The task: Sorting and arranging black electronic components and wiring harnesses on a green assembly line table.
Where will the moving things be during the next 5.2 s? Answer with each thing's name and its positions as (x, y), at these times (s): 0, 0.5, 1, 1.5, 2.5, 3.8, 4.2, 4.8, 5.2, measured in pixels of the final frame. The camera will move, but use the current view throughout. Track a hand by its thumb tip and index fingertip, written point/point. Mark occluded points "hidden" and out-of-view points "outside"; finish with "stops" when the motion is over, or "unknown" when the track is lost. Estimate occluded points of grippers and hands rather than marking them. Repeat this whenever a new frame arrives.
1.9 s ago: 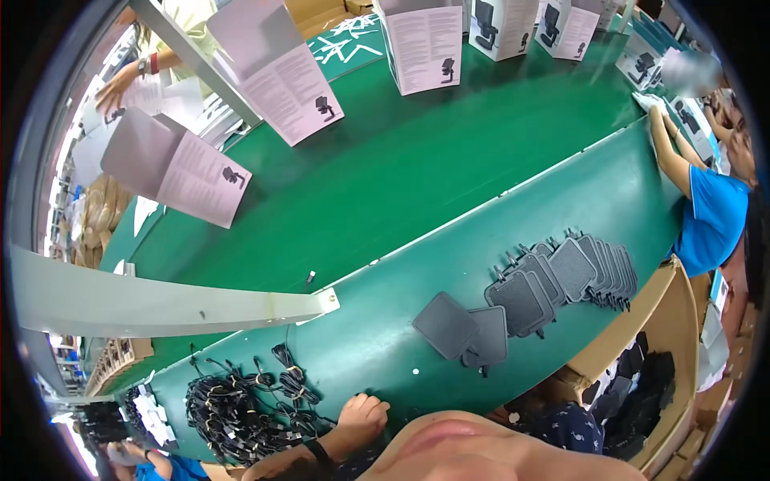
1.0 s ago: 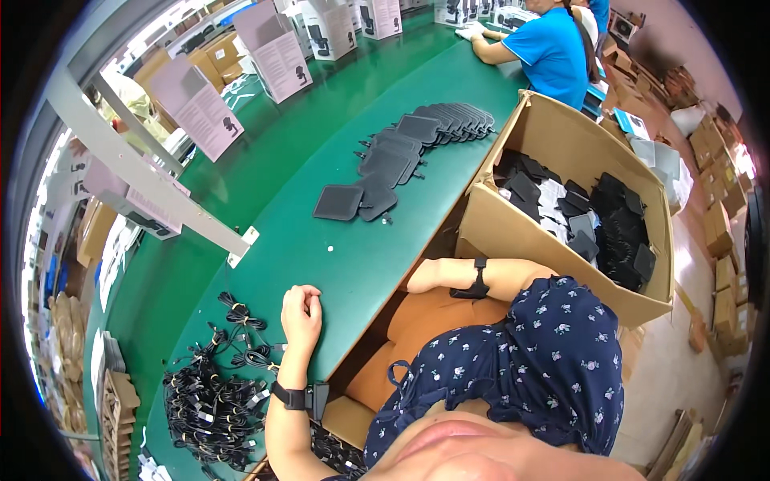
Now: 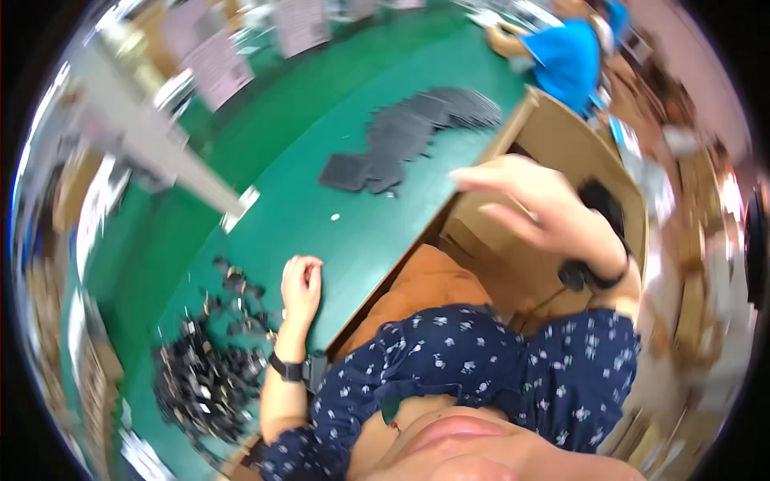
left hand: (315, 270)/(317, 268) (323, 256)/(324, 252) (352, 217)/(354, 213) (353, 212)/(356, 209) outside/(453, 443) outside outside unknown
right hand: (492, 223)/(475, 196) (609, 386)/(639, 390) (604, 330)/(639, 334) (595, 311)/(611, 328) unknown

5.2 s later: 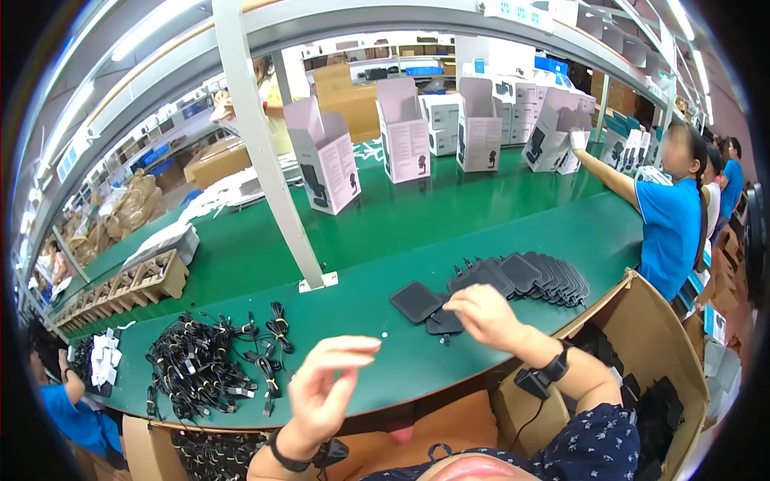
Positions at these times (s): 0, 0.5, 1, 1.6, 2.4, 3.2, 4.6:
left hand: (353, 370)/(362, 366) (381, 336)/(389, 334) (387, 338)/(396, 336) (409, 337)/(409, 335) (402, 335)/(405, 331) (389, 341)/(393, 338) (398, 346)/(399, 335)
right hand: (462, 312)/(452, 306) (457, 306)/(449, 306) (457, 308)/(451, 310) (464, 307)/(455, 310) (468, 300)/(460, 304) (455, 305)/(449, 308) (396, 350)/(390, 352)

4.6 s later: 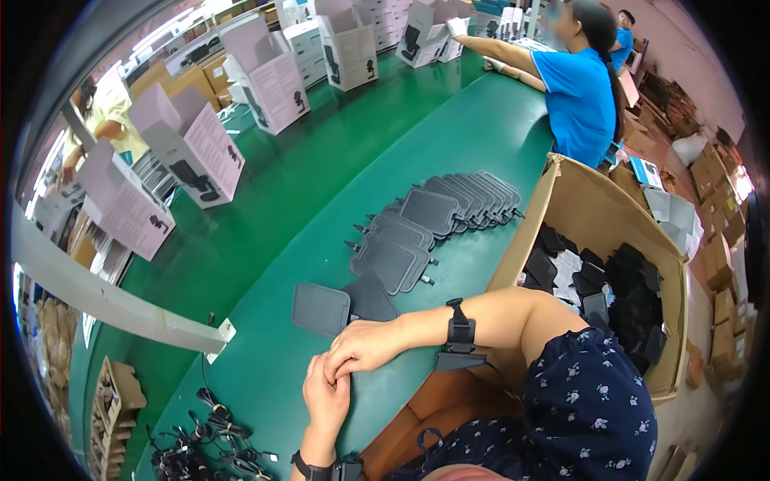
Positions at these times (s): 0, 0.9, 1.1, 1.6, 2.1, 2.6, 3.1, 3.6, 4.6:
bunch of black pop filters: hidden hidden (573, 268) (521, 274) (541, 238) (535, 245) (542, 236) (531, 246) (418, 220)
left hand: (344, 366)/(338, 354) (314, 363)/(302, 343) (308, 358)/(299, 339) (299, 360)/(296, 347) (290, 365)/(295, 355) (297, 366)/(303, 357) (293, 369)/(297, 358) (294, 365)/(300, 358) (327, 346)/(335, 341)
right hand: (346, 377)/(341, 380) (442, 213)/(436, 162) (616, 178)/(615, 172) (525, 283)/(533, 270) (547, 236)/(551, 243) (539, 238)/(550, 241) (533, 233)/(548, 239) (519, 242)/(526, 237) (426, 221)/(424, 190)

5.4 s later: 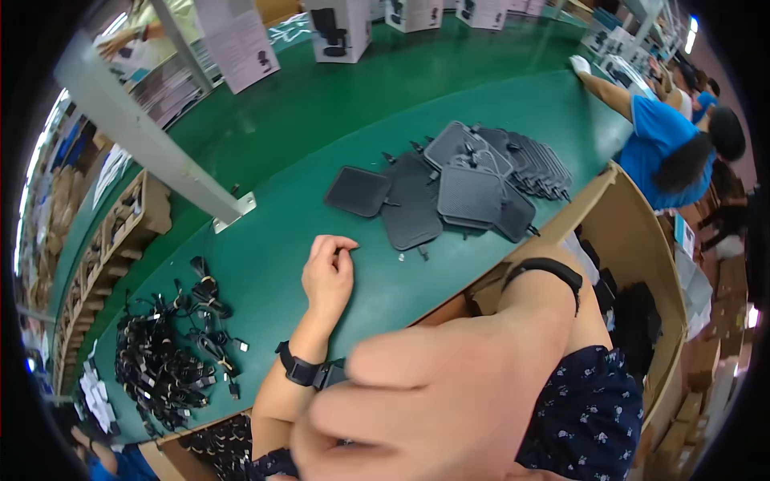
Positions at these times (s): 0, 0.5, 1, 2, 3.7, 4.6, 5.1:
left hand: (344, 250)/(351, 249) (355, 257)/(356, 244) (361, 247)/(365, 235) (347, 251)/(352, 243) (350, 251)/(357, 246) stops
right hand: (327, 459)/(293, 460) (399, 413)/(371, 416) (516, 456)/outside (664, 460)/outside (513, 459)/outside outside (445, 458)/(462, 444)

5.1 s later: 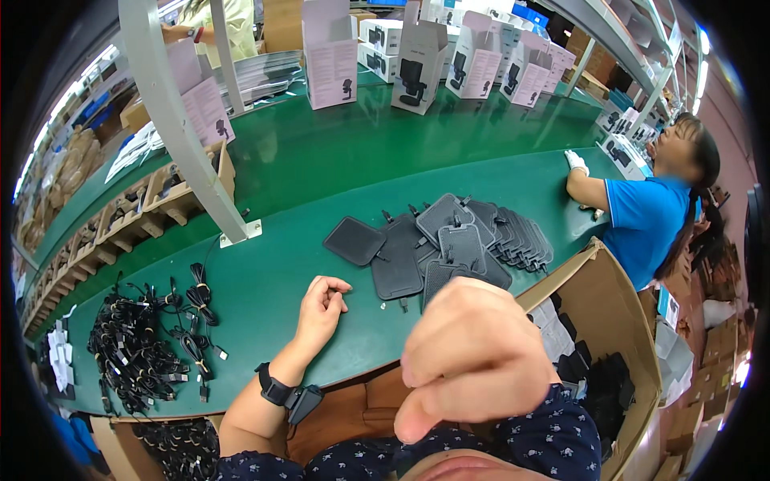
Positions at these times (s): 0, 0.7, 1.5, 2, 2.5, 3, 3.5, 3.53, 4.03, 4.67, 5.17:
right hand: (405, 432)/(421, 408) (495, 479)/outside (533, 377)/(543, 369) (401, 237)/(399, 215) (397, 424)/(384, 425) (388, 392)/(410, 369) (580, 421)/(563, 412) (582, 424)/(565, 416) (586, 418)/(574, 408) (574, 420)/(563, 407) (545, 410)/(540, 395)

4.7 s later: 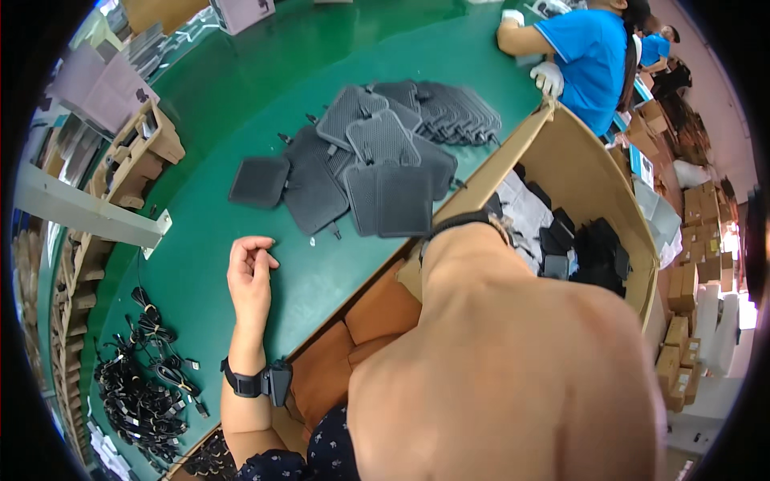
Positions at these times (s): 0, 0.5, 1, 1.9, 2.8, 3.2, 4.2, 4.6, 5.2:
black square pop filter: (259, 182) (259, 182) (259, 182) (203, 90) (224, 74) (186, 87) (186, 87) (186, 87) hidden
bundled black USB cable: hidden hidden hidden hidden hidden hidden (134, 243) (169, 236) (154, 104)
left hand: (264, 251)/(269, 245) (270, 250)/(275, 242) (275, 247)/(282, 240) (297, 251)/(301, 239) (234, 251)/(230, 240) (236, 246)/(233, 235) (167, 254)/(175, 239) (170, 260)/(169, 250) (200, 271)/(198, 265)
right hand: outside/(538, 452) outside/(494, 440) (250, 380)/(277, 327) (201, 74)/(214, 55) (196, 56)/(207, 50) (153, 199)/(156, 185) (138, 247)/(138, 237) (182, 243)/(160, 223) (153, 96)/(166, 87)

